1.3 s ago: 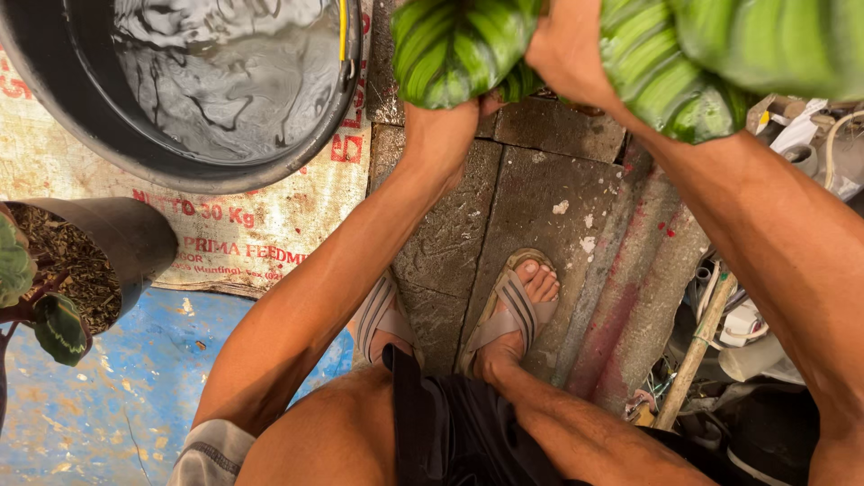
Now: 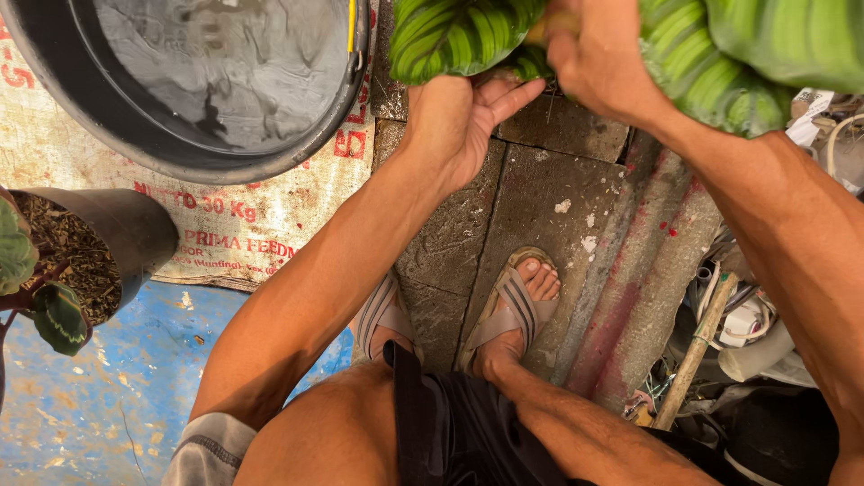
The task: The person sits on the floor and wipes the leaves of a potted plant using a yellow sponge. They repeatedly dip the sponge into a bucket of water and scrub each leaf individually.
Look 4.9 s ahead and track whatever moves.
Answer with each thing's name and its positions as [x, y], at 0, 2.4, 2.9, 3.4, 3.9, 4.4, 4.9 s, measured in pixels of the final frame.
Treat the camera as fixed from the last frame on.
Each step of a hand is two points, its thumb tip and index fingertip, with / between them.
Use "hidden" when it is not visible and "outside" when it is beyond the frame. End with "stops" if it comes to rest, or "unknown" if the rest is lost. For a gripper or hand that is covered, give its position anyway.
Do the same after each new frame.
yellow sponge: hidden [489, 41] [548, 33] [490, 58] [517, 52] [546, 34] outside

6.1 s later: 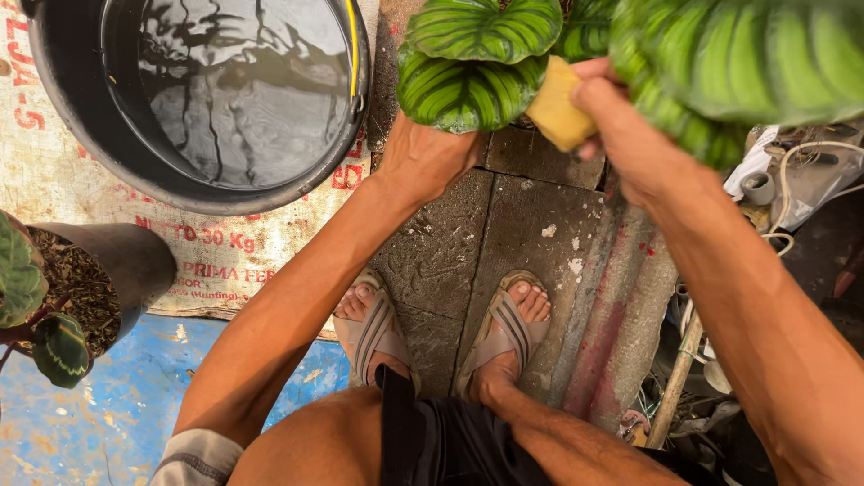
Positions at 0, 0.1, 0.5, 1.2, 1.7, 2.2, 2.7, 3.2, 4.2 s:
yellow sponge: [560, 105] [583, 115] [576, 123] [549, 129] [553, 121] [632, 161] [606, 123] [600, 151] [592, 188]
left hand: [476, 125]/[478, 111] [475, 129]/[477, 109] [486, 136]/[483, 130] [488, 138]/[484, 129] [472, 135]/[486, 115] [472, 124]/[475, 112] [470, 107]/[477, 102] [469, 105]/[478, 88] [451, 154]/[452, 144]
right hand: [579, 86]/[570, 80] [605, 96]/[594, 89] [615, 113]/[585, 106] [563, 99]/[553, 93] [567, 94]/[555, 93] [639, 138]/[626, 125] [618, 109]/[584, 77] [534, 93]/[555, 115] [584, 210]/[584, 193]

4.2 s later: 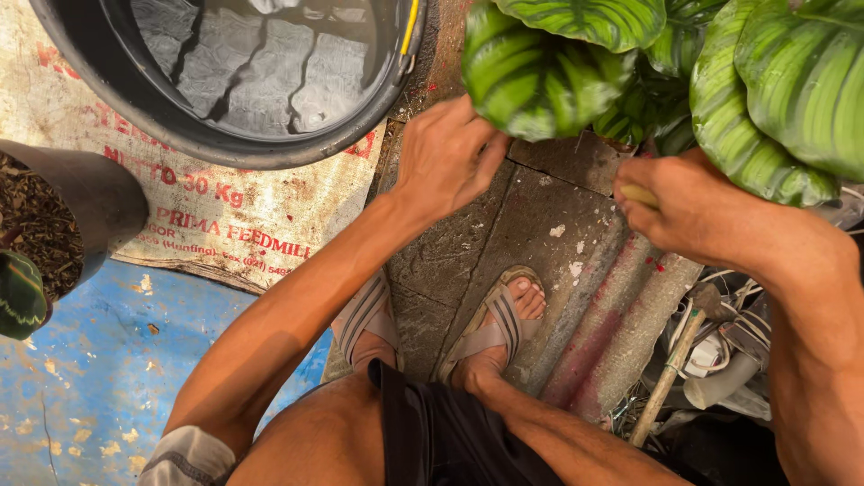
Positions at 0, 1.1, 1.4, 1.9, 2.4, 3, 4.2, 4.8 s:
yellow sponge: [637, 196] [670, 149] [681, 133] [754, 55] [738, 58] [624, 51] [634, 140] [634, 185]
left hand: [499, 135]/[503, 124] [469, 73]/[480, 65] [540, 137]/[556, 124] [601, 101]/[583, 86] [604, 87]/[596, 87] [585, 76]/[573, 61] [548, 113]/[546, 101] [585, 106]/[624, 35]
right hand: [625, 217]/[626, 200] [597, 215]/[595, 202] [643, 187]/[631, 169] [739, 87]/outside [719, 88]/[715, 0] [647, 74]/[639, 34] [648, 154]/[633, 125] [657, 204]/[649, 162]

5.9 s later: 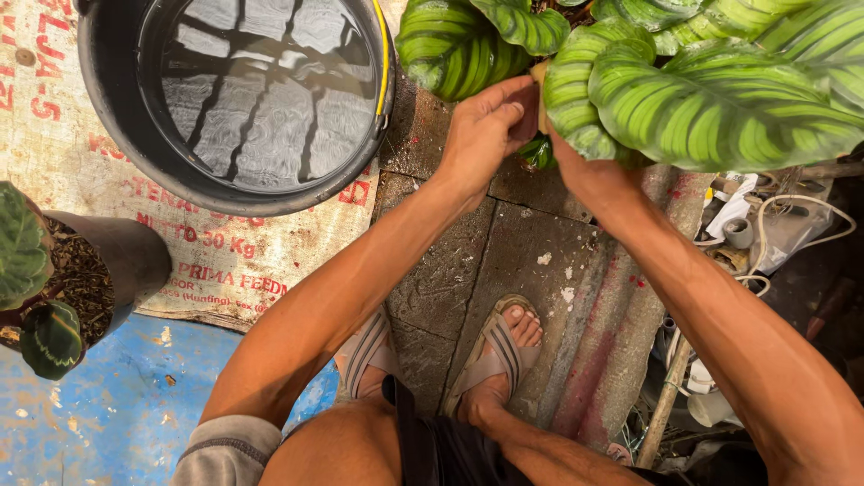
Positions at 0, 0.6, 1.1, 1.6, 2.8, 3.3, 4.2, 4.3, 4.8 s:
yellow sponge: [541, 81] [497, 130] [570, 237] [570, 167] hidden [564, 114] [572, 125] [588, 118] [598, 100]
left hand: [515, 104]/[535, 80] [479, 70]/[509, 81] [489, 181]/[496, 163] [515, 184]/[528, 166] [537, 150]/[528, 119] [534, 147]/[513, 111] [526, 145]/[508, 115] [524, 139]/[513, 121] [566, 138]/[534, 104]
right hand: [547, 122]/[543, 102] [519, 162]/[511, 130] [577, 236]/[574, 220] [592, 156]/[574, 128] [565, 96]/[568, 84] [576, 119]/[577, 102] [591, 122]/[589, 108] [589, 116]/[589, 108] [600, 107]/[605, 87]

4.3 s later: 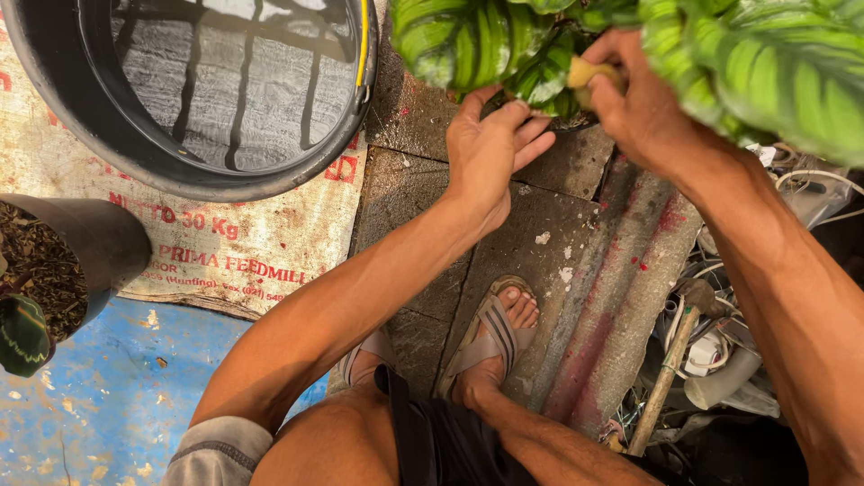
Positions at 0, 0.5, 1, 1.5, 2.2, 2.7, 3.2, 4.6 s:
yellow sponge: [591, 77] [603, 56] [574, 106] [540, 95] [578, 241] [227, 42] hidden hidden
left hand: [520, 104]/[507, 83] [566, 101]/[531, 62] [537, 95]/[541, 73] [500, 73]/[549, 80] [473, 164]/[495, 141] outside [22, 66]/outside [217, 64]/[204, 5]
right hand: [592, 75]/[592, 66] [606, 63]/[611, 40] [607, 89]/[601, 78] [557, 98]/[553, 85] [598, 248]/[582, 229] [266, 72]/[219, 41] [206, 94]/[214, 72] [287, 58]/[255, 25]

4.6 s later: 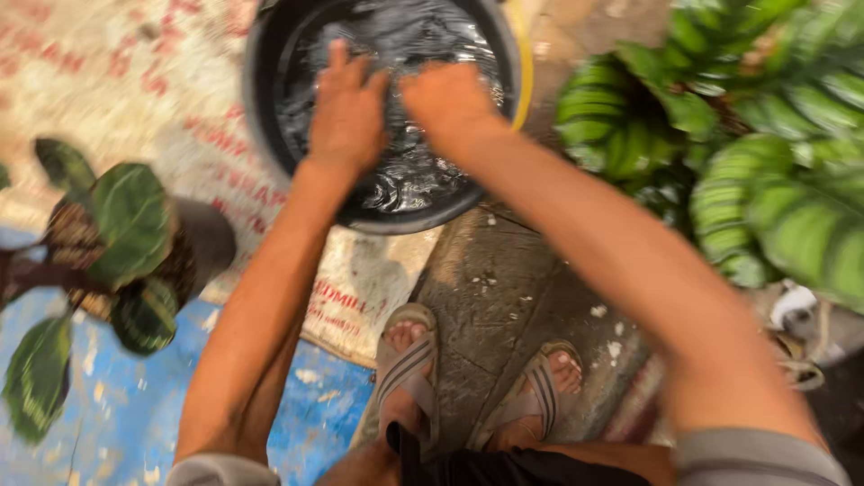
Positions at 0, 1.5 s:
left hand: [379, 109]/[387, 66] [659, 243]/[672, 226]
right hand: [437, 119]/[423, 90] [625, 337]/[615, 309]

